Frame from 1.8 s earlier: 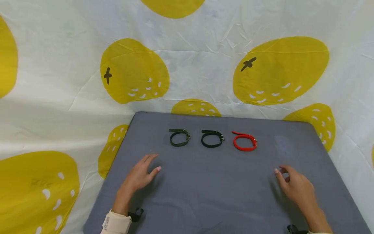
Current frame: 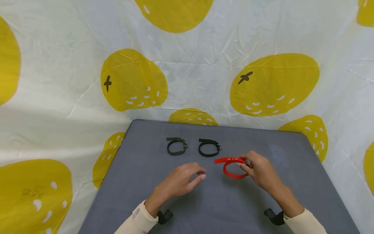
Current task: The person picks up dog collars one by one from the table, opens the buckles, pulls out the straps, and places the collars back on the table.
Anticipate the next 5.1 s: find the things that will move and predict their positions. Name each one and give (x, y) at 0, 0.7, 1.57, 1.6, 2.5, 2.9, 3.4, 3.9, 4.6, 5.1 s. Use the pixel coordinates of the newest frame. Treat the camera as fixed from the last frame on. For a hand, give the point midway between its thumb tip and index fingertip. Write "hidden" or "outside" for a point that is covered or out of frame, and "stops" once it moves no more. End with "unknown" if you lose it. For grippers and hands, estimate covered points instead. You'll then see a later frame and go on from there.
red dog collar: (234, 166) (217, 185) (216, 187) (215, 187) (208, 183) (210, 184) (208, 186) (210, 183) (212, 181) (209, 182)
left hand: (210, 177) (220, 182) (218, 185) (218, 186) (216, 187) (214, 187) (215, 190) (214, 186) stops
right hand: (243, 165) (224, 186) (226, 189) (226, 189) (222, 189) (224, 188) (221, 193) (226, 189) stops

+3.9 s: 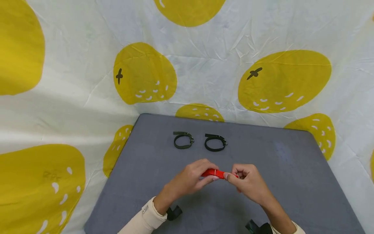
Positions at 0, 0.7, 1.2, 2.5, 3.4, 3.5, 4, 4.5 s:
red dog collar: (218, 174) (219, 172) (216, 173) (222, 172) (220, 173) (220, 172) (225, 170) (222, 172)
right hand: (233, 180) (232, 179) (233, 178) (231, 172) (223, 174) (224, 173) (229, 170) (228, 171)

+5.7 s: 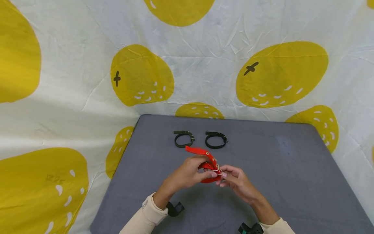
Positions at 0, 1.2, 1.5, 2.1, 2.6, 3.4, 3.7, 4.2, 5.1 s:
red dog collar: (213, 166) (213, 172) (213, 172) (214, 173) (214, 174) stops
left hand: (221, 171) (225, 181) (225, 181) (226, 182) (227, 182) (226, 183) (227, 183) (225, 182) (223, 181)
right hand: (223, 174) (227, 180) (229, 180) (228, 180) (230, 181) (227, 180) (229, 181) (225, 179) (223, 179)

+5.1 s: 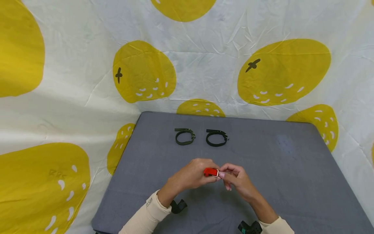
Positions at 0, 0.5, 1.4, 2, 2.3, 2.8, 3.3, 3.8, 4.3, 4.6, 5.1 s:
red dog collar: (213, 172) (214, 173) (213, 175) (214, 175) (214, 174) (215, 174) (215, 173) (216, 172) (220, 170) (221, 166) (225, 164)
left hand: (224, 177) (224, 178) (223, 179) (224, 179) (224, 178) (222, 177) (223, 176) (221, 174) (216, 168) (210, 167) (191, 155)
right hand: (224, 176) (226, 177) (226, 179) (227, 179) (228, 179) (230, 179) (230, 177) (234, 175) (240, 165) (242, 161) (260, 151)

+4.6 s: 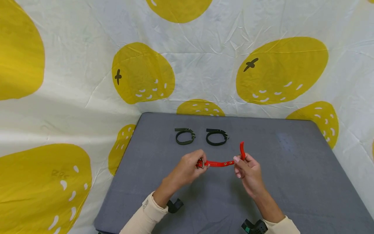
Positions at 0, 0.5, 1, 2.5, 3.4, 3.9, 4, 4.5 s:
red dog collar: (220, 164) (225, 162) (224, 155) (214, 187) (213, 185) (218, 188) stops
left hand: (209, 165) (190, 154) (173, 151) (171, 180) (168, 179) (172, 183) (171, 184) (168, 183)
right hand: (241, 159) (258, 149) (268, 154) (270, 197) (266, 195) (273, 197) stops

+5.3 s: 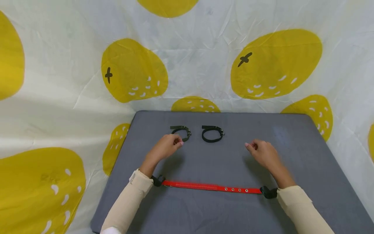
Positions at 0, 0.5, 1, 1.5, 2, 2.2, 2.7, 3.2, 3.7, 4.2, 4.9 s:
black dog collar: (213, 134) (212, 135) (213, 144) (212, 145) (215, 157) (215, 161) (216, 170) (216, 166) (215, 165) (213, 166) (213, 163)
left hand: (187, 145) (212, 133) (213, 138) (212, 137) (216, 153) (219, 159) (221, 174) (219, 167) (218, 167) stops
right hand: (252, 149) (225, 135) (224, 139) (220, 140) (224, 154) (223, 162) (223, 174) (225, 169) (226, 168) (223, 169) (225, 165)

